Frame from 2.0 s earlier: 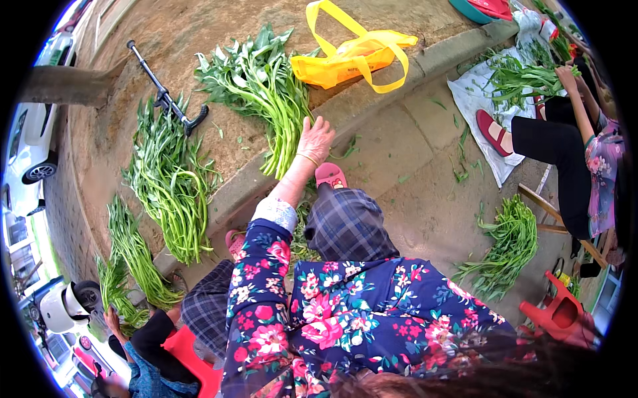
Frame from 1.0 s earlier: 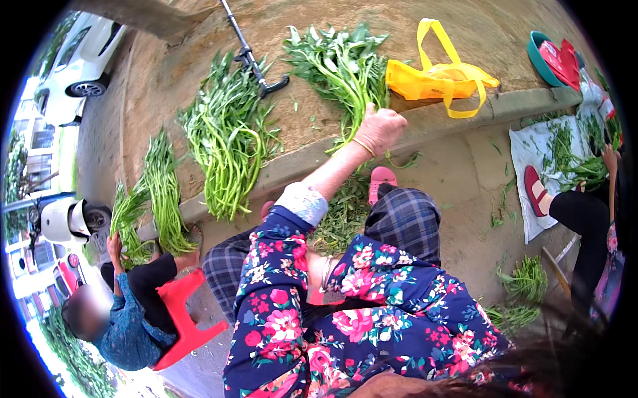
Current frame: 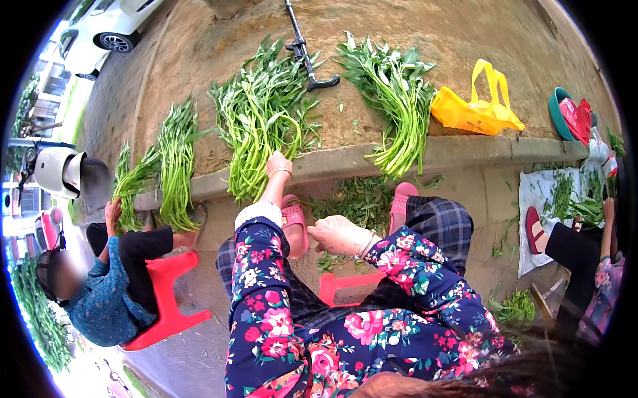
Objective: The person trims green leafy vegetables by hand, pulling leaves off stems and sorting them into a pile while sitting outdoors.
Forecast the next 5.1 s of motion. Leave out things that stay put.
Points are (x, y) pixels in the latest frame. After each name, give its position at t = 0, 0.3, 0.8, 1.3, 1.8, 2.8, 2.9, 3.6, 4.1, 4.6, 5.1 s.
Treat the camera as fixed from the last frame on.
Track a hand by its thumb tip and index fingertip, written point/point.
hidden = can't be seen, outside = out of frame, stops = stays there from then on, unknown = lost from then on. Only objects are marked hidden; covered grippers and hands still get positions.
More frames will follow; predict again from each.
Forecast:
small bunch of water spinach stalks: (291, 125) (291, 125) (296, 131) (300, 123) (312, 126) (343, 133) (348, 136) (346, 178) (327, 139) (175, 128) (310, 164)
left hand: (283, 160)/(280, 157) (289, 175)/(273, 165) (288, 173)/(284, 167) (311, 151)/(303, 143) (325, 149)/(320, 140) (361, 203)/(354, 180) (363, 203)/(357, 178) (338, 154)/(345, 127) (309, 133)/(311, 125) (131, 122)/(150, 109) (324, 143)/(323, 148)
right hand: (321, 252)/(320, 235) (321, 256)/(320, 239) (321, 257)/(316, 240) (320, 251)/(319, 235) (332, 149)/(332, 149) (344, 138)/(337, 147) (347, 134)/(339, 143) (344, 157)/(330, 183) (363, 142)/(335, 151) (377, 131)/(378, 120) (361, 161)/(360, 112)

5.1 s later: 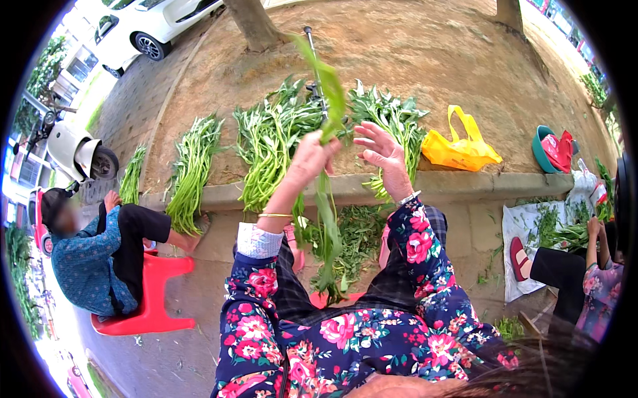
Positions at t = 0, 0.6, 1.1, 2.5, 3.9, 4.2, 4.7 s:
small bunch of water spinach stalks: (325, 164) (364, 161) (372, 161) (365, 163) (344, 165) (331, 163) (349, 149)
left hand: (341, 142)/(339, 147) (368, 178)/(362, 176) (330, 158)/(333, 159) (344, 163)/(341, 150) (278, 122)/(272, 114) (242, 113)/(235, 105) (296, 125)/(292, 115)
right hand: (365, 151)/(366, 124) (390, 131)/(370, 128) (395, 129)/(374, 134) (374, 142)/(369, 134) (362, 151)/(359, 146) (375, 135)/(371, 131) (370, 143)/(367, 146)

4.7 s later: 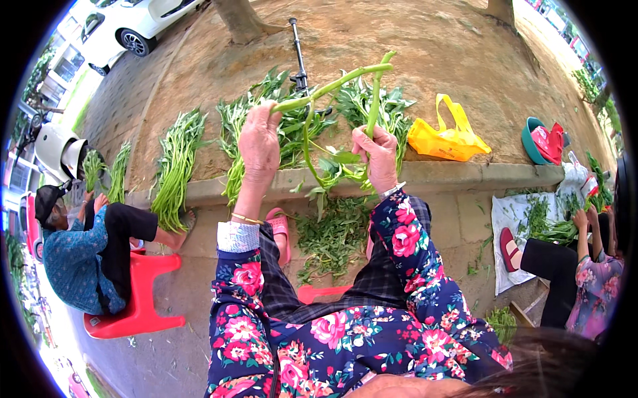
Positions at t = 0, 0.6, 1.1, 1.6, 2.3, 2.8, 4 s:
small bunch of water spinach stalks: (334, 139) (359, 141) (355, 139) (337, 146) (340, 148) (339, 148) (353, 158)
left hand: (278, 115)/(274, 104) (340, 149)/(335, 147) (339, 149)/(342, 152) (334, 148)/(332, 147) (333, 144)/(326, 146) (329, 145)/(322, 144) (333, 162)/(337, 158)
right hand: (356, 132)/(353, 136) (362, 127)/(367, 128) (354, 132)/(348, 132) (330, 153)/(328, 160) (333, 153)/(332, 159) (331, 154)/(329, 161) (371, 126)/(363, 119)

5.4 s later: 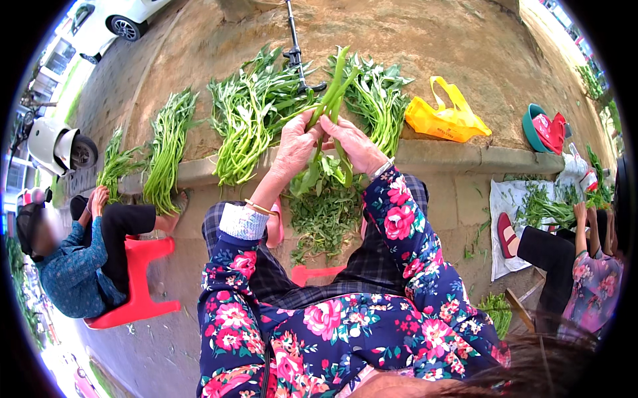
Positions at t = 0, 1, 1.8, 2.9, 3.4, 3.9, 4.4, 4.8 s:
small bunch of water spinach stalks: (327, 124) (342, 136) (339, 140) (341, 144) stops
left hand: (324, 123)/(328, 111) (318, 135)/(326, 128) (281, 106)/(287, 86) (297, 132)/(298, 128) (271, 116)/(276, 117) (264, 108)/(272, 104) (299, 133)/(298, 132) (270, 122)/(275, 121)
right hand: (325, 120)/(312, 116) (349, 105)/(333, 107) (336, 120)/(328, 131) (334, 128)/(333, 138) (332, 128)/(331, 139) (331, 129)/(330, 140) (330, 129)/(330, 139) (339, 120)/(337, 134)

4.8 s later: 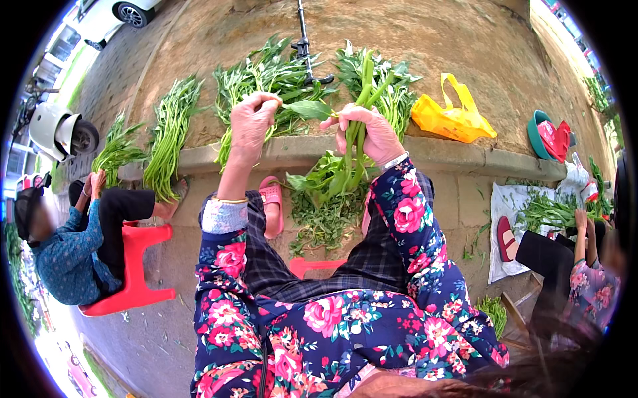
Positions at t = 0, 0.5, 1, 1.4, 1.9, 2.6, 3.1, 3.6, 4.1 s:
small bunch of water spinach stalks: (354, 134) (366, 139) (366, 141) (367, 141) (368, 140) (371, 136) stops
left hand: (278, 108)/(283, 107) (297, 177)/(306, 166) (309, 162)/(311, 161) (301, 158)/(309, 163) (302, 171)/(304, 166) (289, 173)/(297, 166) (280, 161)/(284, 156) (278, 163)/(286, 159) (271, 169)/(281, 172)
right hand: (351, 109)/(347, 123) (374, 98)/(368, 111) (375, 96)/(369, 111) (379, 94)/(373, 109) (384, 93)/(377, 106) (390, 90)/(383, 102) (392, 88)/(384, 97) stops

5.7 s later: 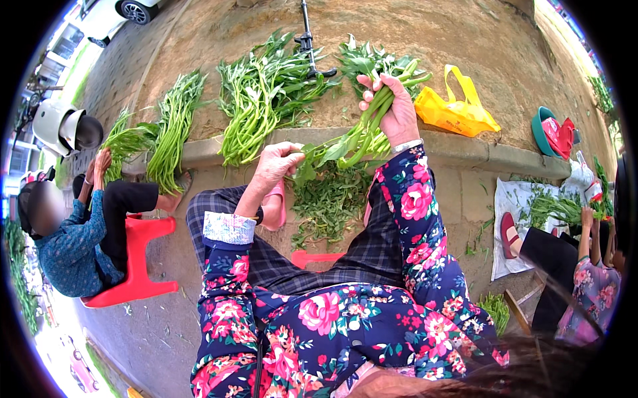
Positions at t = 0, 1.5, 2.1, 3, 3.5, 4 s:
small bunch of water spinach stalks: (367, 125) (364, 126) (363, 119) (364, 119) (362, 118) (358, 115)
left hand: (301, 155)/(303, 154) (312, 149)/(311, 145) (291, 130)/(293, 133) (299, 153)/(303, 153) (304, 157)/(312, 155) (286, 142)/(289, 139)

